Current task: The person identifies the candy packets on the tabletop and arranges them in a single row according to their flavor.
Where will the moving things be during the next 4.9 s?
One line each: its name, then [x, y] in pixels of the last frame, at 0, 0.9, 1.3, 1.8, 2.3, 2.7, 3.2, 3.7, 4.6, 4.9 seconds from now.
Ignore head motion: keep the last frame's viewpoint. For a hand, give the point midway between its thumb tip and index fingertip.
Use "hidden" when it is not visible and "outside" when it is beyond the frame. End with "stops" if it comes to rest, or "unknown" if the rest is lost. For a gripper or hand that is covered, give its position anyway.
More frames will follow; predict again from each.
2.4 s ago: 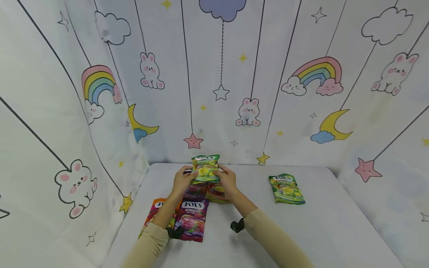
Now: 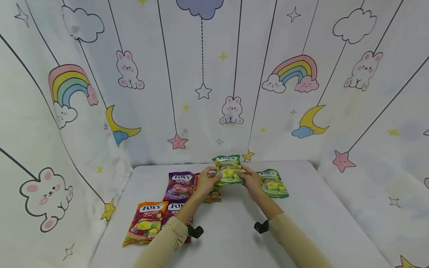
green Fox's candy packet: [229, 170] [235, 171] [241, 172] [249, 173] [259, 174] [266, 174] [273, 174] [281, 176] [292, 178] [294, 179]
left hand: [221, 173] [228, 174] [233, 175] [241, 177] [251, 179] [257, 178] [265, 178] [274, 183] [288, 188] [291, 188]
right hand: [240, 168] [246, 170] [252, 171] [261, 172] [271, 173] [278, 172] [287, 174] [296, 176] [306, 179] [309, 180]

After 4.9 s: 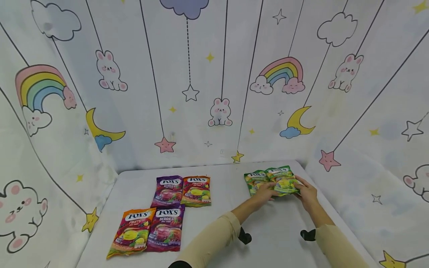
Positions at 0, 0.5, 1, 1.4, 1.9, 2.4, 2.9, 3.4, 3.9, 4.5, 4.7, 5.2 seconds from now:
left hand: [280, 189] [283, 188] [286, 189] [286, 189] [289, 194] [289, 194] [288, 195] [282, 187] [260, 175] [241, 172] [237, 173] [223, 174]
right hand: [297, 180] [298, 181] [299, 181] [300, 183] [290, 178] [286, 178] [285, 179] [275, 172] [259, 168] [244, 168] [240, 170] [229, 173]

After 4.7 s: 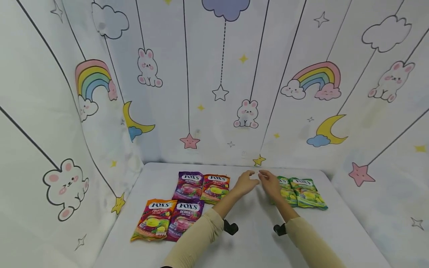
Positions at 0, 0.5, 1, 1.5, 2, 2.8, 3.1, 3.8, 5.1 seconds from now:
left hand: [258, 177] [244, 176] [232, 175] [222, 176] [214, 179] [210, 187] [211, 190] [208, 188] [211, 182]
right hand: [261, 173] [250, 175] [241, 177] [236, 179] [233, 185] [230, 191] [230, 191] [229, 191] [232, 188]

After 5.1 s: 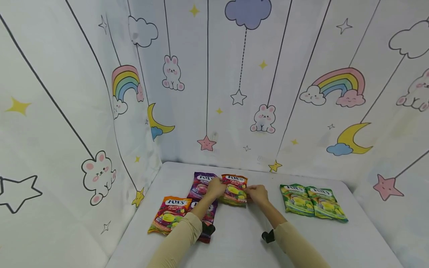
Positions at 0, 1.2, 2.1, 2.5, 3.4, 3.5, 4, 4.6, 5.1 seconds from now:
orange-red Fox's Fruits candy packet: [234, 190] [239, 189] [246, 190] [250, 190] [262, 193] [263, 193] [266, 193] [271, 194] [277, 197]
left hand: [225, 184] [229, 183] [236, 184] [240, 184] [252, 187] [253, 187] [257, 188] [262, 189] [267, 191]
right hand: [246, 191] [252, 190] [259, 191] [263, 191] [277, 192] [278, 193] [281, 194] [287, 196] [293, 198]

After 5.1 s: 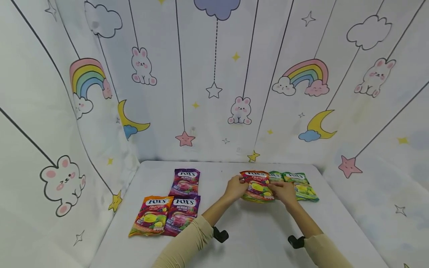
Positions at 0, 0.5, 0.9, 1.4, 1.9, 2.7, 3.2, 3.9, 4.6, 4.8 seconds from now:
orange-red Fox's Fruits candy packet: [257, 186] [262, 189] [268, 191] [274, 194] [280, 197] [291, 200] [298, 203] [308, 208] [315, 213] [315, 213]
left hand: [247, 181] [252, 184] [258, 187] [263, 190] [270, 193] [282, 198] [289, 202] [300, 208] [309, 213] [310, 213]
right hand: [271, 185] [276, 188] [281, 190] [287, 193] [294, 195] [306, 199] [312, 202] [324, 205] [332, 210] [332, 211]

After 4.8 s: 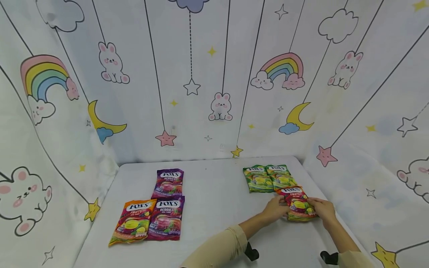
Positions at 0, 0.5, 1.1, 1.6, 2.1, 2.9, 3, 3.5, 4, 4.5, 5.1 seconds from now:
left hand: [291, 204] [293, 204] [291, 206] [286, 205] [282, 201] [271, 192] [269, 190] [259, 183] [247, 178] [235, 177] [221, 178]
right hand: [312, 199] [312, 200] [312, 200] [313, 195] [307, 189] [288, 183] [286, 182] [273, 179] [261, 177] [248, 177] [229, 178]

